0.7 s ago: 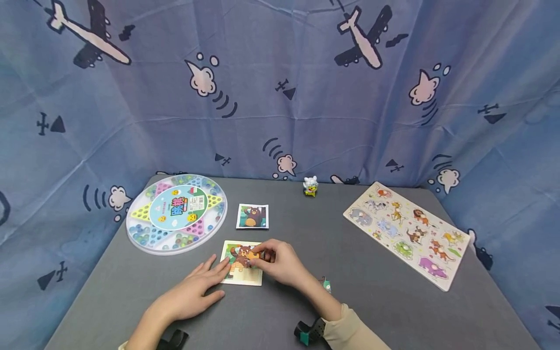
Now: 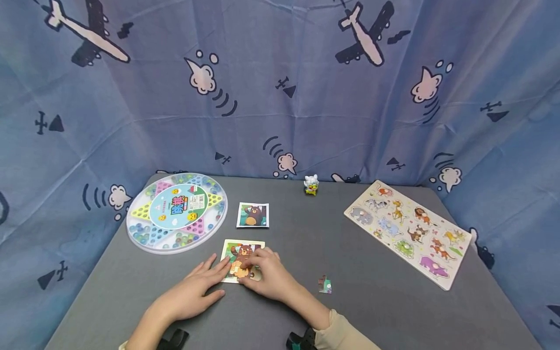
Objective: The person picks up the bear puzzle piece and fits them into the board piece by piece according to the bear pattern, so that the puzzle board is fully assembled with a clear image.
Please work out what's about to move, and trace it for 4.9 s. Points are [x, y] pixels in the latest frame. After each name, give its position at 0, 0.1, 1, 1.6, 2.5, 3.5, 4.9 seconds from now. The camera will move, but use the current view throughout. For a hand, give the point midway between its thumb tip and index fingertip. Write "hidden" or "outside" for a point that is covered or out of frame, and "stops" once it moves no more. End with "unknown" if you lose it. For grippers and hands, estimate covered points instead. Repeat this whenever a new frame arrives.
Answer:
right hand: [250, 275] [249, 274] [251, 272] [252, 270] [252, 268] [336, 253] [333, 283]

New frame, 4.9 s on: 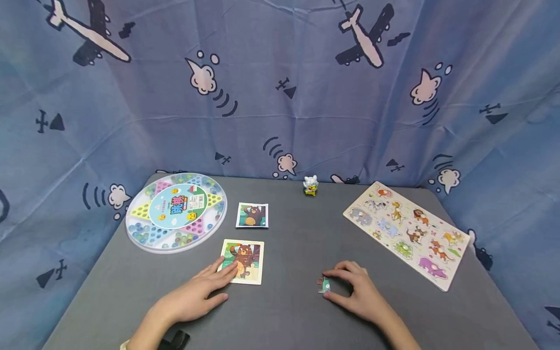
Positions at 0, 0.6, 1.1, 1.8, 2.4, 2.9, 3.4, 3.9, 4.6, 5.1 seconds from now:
teal and brown puzzle piece: [324, 285] [324, 284] [324, 282] [323, 281] [324, 273] [306, 247] [268, 243] [255, 263] [254, 272] [254, 273]
right hand: [332, 284] [333, 284] [335, 283] [336, 282] [336, 273] [319, 249] [279, 246] [265, 262] [265, 272] [264, 273]

